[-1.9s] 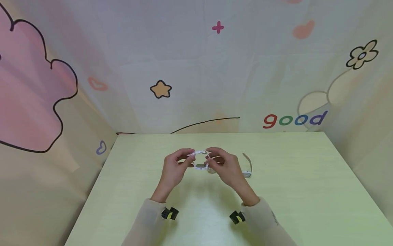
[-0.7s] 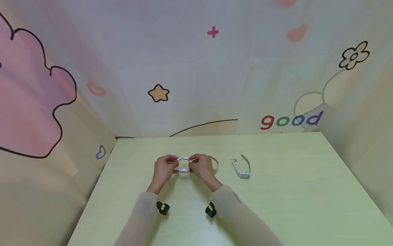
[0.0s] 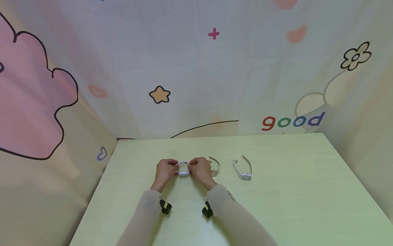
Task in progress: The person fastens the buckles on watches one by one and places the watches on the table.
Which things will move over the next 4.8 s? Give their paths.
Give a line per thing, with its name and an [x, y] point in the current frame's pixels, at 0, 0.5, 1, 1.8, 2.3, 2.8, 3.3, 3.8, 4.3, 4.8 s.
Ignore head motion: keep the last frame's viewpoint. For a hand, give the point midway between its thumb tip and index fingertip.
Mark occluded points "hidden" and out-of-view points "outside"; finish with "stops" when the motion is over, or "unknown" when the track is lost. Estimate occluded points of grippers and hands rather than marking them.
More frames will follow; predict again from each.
left hand: [183, 162] [180, 160] [187, 153] [202, 150] [208, 155] [208, 159] [209, 161] [210, 158] [210, 155] [212, 151]
right hand: [191, 163] [192, 162] [197, 159] [218, 151] [221, 156] [221, 158] [221, 161] [221, 159] [221, 155] [223, 152]

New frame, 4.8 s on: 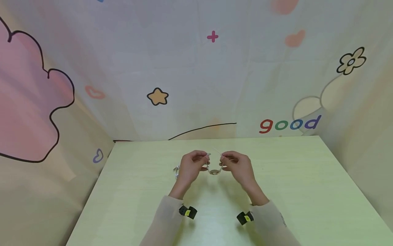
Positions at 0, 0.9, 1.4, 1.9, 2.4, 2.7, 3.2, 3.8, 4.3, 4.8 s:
right hand: [221, 155] [221, 155] [221, 156] [220, 158] [218, 160] stops

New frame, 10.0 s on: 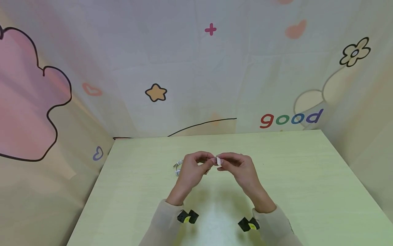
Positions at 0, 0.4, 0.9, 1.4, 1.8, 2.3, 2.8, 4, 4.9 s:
white watch with round rose-gold face: [217, 163] [212, 165] [212, 166] [213, 166] [214, 167] [216, 163] [216, 163] [217, 157] [220, 155]

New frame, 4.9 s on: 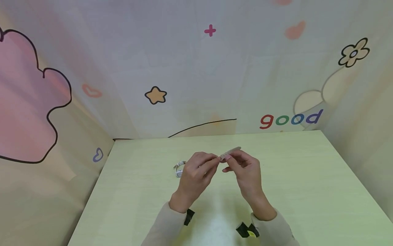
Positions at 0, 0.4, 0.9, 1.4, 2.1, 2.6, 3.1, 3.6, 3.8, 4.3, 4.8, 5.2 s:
white watch with round rose-gold face: [222, 158] [222, 158] [214, 160] [217, 160] [210, 168] [213, 168] [213, 167] [213, 167] [213, 167] [214, 170] [214, 166] [214, 165]
right hand: [225, 154] [225, 154] [223, 155] [221, 157] [218, 161] [221, 159] [222, 159] [221, 161] [220, 159] [218, 159] [220, 158] [223, 159]

